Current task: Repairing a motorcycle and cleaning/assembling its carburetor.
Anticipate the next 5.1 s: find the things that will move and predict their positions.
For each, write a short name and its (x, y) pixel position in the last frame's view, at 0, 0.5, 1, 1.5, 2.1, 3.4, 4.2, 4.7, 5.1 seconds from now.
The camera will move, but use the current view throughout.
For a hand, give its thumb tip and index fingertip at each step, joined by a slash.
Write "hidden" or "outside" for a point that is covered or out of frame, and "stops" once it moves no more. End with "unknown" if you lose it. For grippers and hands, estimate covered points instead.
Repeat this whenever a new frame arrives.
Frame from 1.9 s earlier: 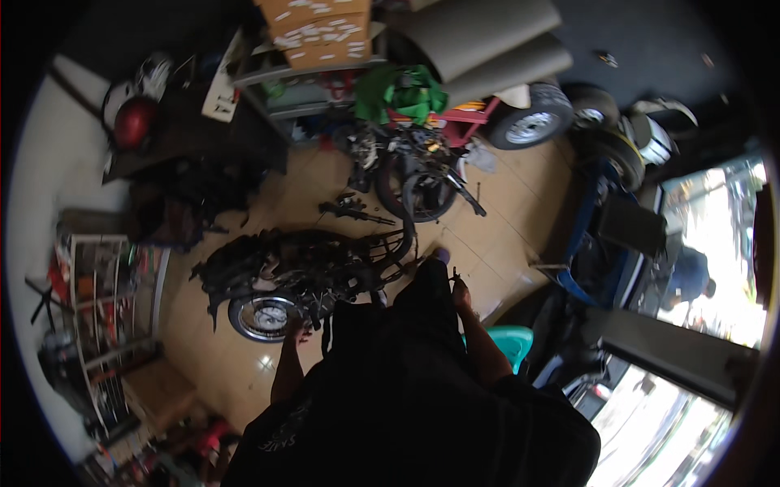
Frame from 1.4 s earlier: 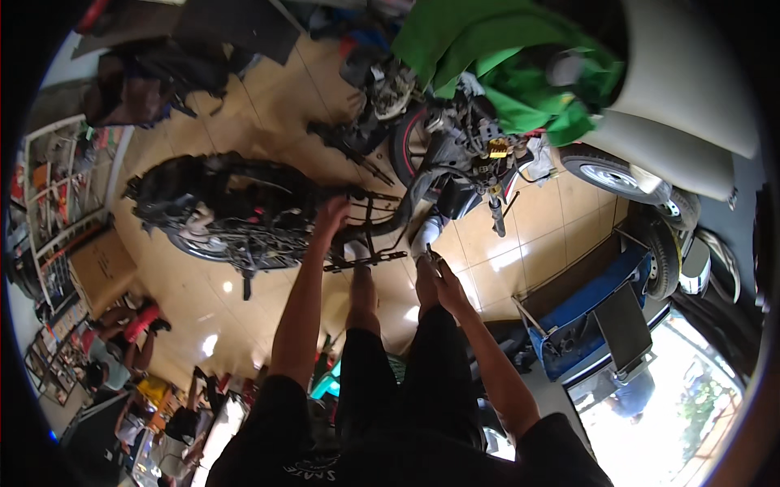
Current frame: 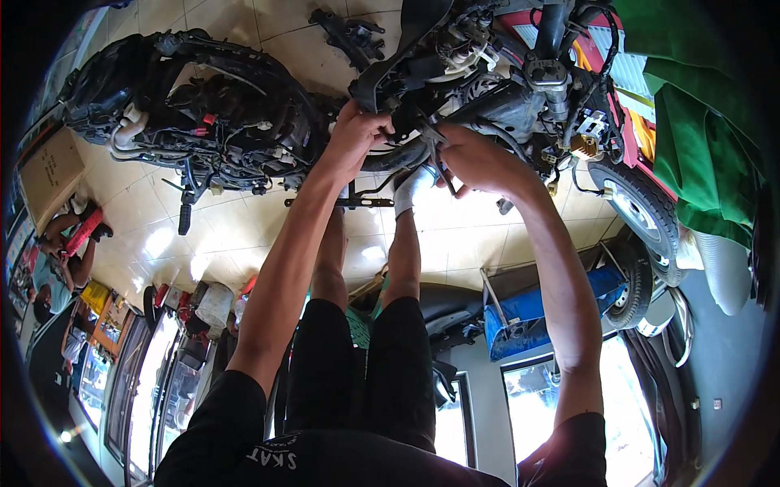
dark-handled pliers: (435, 144) (428, 122) (429, 125) (425, 119) (431, 125) (450, 150) (470, 225) (465, 229) (478, 240)
left hand: (390, 125)/(384, 109) (390, 121)/(386, 112) (381, 123)/(384, 119) (384, 124)/(386, 120) (389, 129)/(387, 125) (379, 102)/(384, 102) (336, 168)/(341, 167) (351, 207)/(348, 208) (395, 85)/(366, 56)
right hand: (447, 153)/(430, 148) (450, 138)/(448, 136) (446, 130)/(432, 110) (432, 134)/(426, 122) (425, 141)/(435, 147) (448, 161)/(456, 152) (460, 231)/(453, 229) (456, 235)/(449, 232) (470, 244)/(463, 243)

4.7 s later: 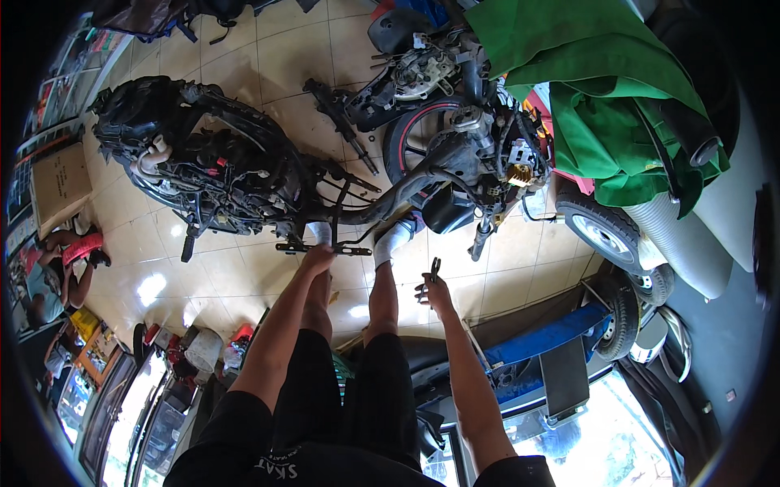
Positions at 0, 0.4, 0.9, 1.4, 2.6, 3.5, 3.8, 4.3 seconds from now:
dark-handled pliers: (434, 270) (448, 281) (418, 256) (482, 277) (255, 288) hidden hidden (80, 241)
left hand: (333, 253)/(331, 255) (366, 144)/(344, 121) (335, 206)/(331, 196) (299, 357)/(296, 360) (235, 364)/(241, 357) (192, 368)/(198, 360) (158, 354)/(163, 348) (153, 335)/(157, 331)
right hand: (425, 275)/(420, 274) (440, 285)/(435, 285) (413, 265)/(407, 266) (469, 280)/(475, 291) (250, 283)/(278, 292) (185, 270)/(200, 274) (147, 241)/(151, 245) (82, 244)/(87, 243)

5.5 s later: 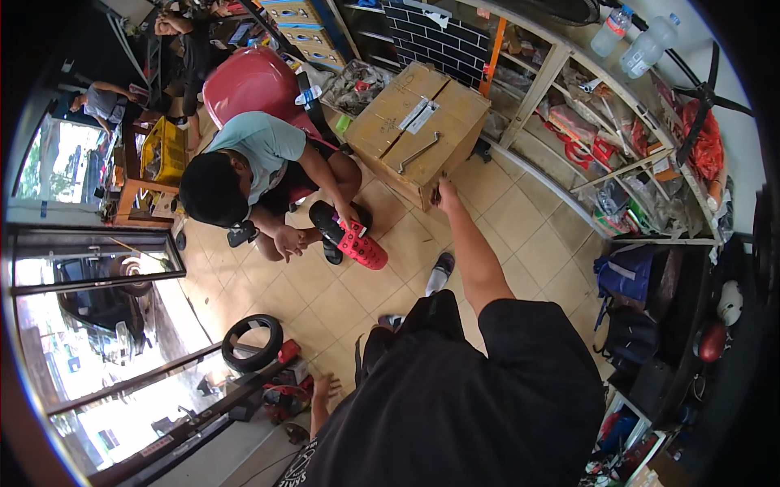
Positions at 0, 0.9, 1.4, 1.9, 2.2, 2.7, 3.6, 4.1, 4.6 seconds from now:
dark-handled pliers: (439, 189) (418, 159) (418, 159) hidden hidden hidden hidden hidden hidden
left hand: (331, 374)/(334, 374) (376, 238)/(379, 234) (444, 401)/(433, 394) (453, 416)/(454, 408) (476, 365)/(473, 357) outside/(479, 482) outside outside outside
right hand: (440, 176)/(435, 185) (427, 412)/(422, 411) (375, 435)/(373, 430) (392, 472)/(393, 465) (359, 455)/(358, 450) outside (369, 486)/(371, 481) (343, 463)/(346, 459) (368, 484)/(371, 480)

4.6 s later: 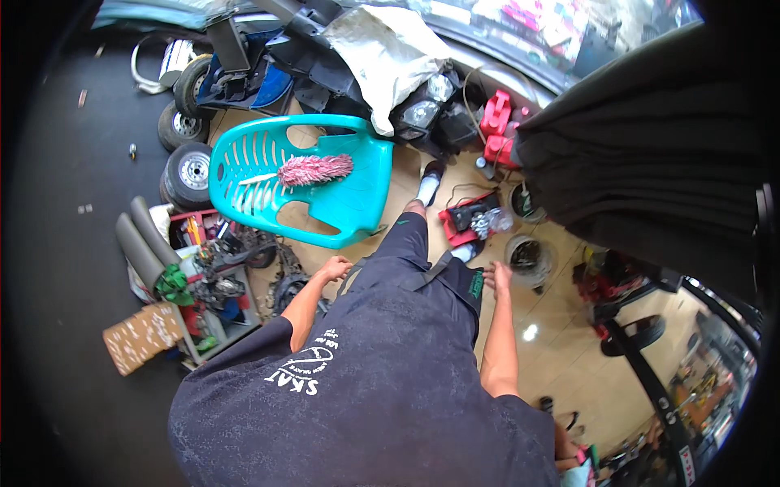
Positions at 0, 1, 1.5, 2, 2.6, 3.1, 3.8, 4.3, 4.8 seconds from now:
pink feather duster: (312, 169) (318, 198) (334, 194) (339, 209) (345, 227) hidden hidden hidden hidden
left hand: (352, 265)/(350, 265) (314, 201)/(307, 195) (327, 202)/(326, 178) (358, 129)/(355, 114) (360, 157)/(353, 147) (356, 155)/(357, 150) (362, 158)/(366, 148) (368, 155)/(371, 149) (438, 226)/(444, 224)
right hand: (495, 264)/(491, 265) (384, 319)/(379, 321) (387, 305)/(379, 307) (348, 289)/(340, 289) (354, 276)/(348, 277) (366, 284)/(362, 285) (377, 278)/(376, 277) (378, 290)/(380, 287) (409, 285)/(412, 288)

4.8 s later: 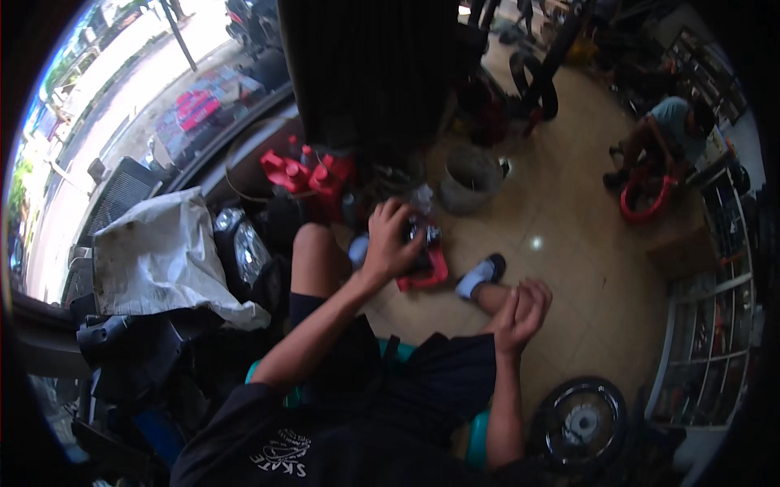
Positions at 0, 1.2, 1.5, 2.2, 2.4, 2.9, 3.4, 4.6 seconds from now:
cordless impact driver: (417, 253) (403, 241) (403, 244) (411, 247) (420, 242) (415, 250) (454, 280) (426, 299)
red plastic tray: (422, 264) (422, 264) (422, 264) (411, 257) (408, 245) (405, 239) (416, 252) (416, 252)
left hand: (417, 230)/(415, 216) (468, 226)/(471, 219) (461, 221)/(464, 214) (457, 218)/(459, 214) (456, 211)/(457, 206) (452, 216)/(454, 211) (421, 183)/(421, 179) (415, 244)/(408, 237)
right hand: (520, 291)/(526, 286) (394, 240)/(407, 232) (395, 235)/(413, 229) (399, 236)/(414, 235) (403, 236)/(412, 232) (424, 254)/(424, 246) (448, 289)/(450, 282) (426, 306)/(428, 299)

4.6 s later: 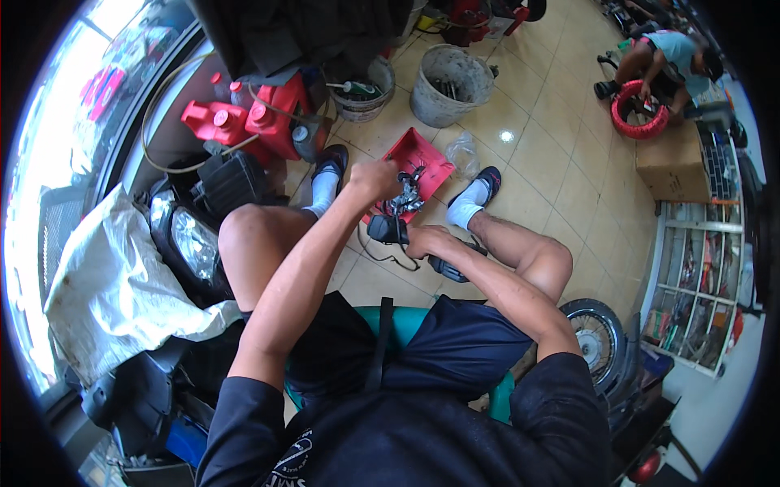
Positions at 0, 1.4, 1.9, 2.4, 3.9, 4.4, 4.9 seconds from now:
cordless impact driver: (418, 243) (479, 198) (494, 197) (532, 187) (559, 194) (534, 183) (536, 192)
silver carburetor with hose: (408, 192) (408, 192) (408, 192) hidden (407, 113) (448, 90) (454, 77)
left hand: (399, 183)/(387, 174) (414, 137)/(409, 143) (432, 161)/(427, 161) (407, 173)/(398, 161) (413, 122)/(399, 118) (430, 87)/(435, 91) (439, 78)/(456, 76)
right hand: (421, 254)/(421, 243) (465, 189)/(466, 183) (491, 178)/(489, 176) (535, 173)/(536, 167) (565, 166)/(559, 162) (525, 155)/(525, 144) (510, 188)/(511, 176)

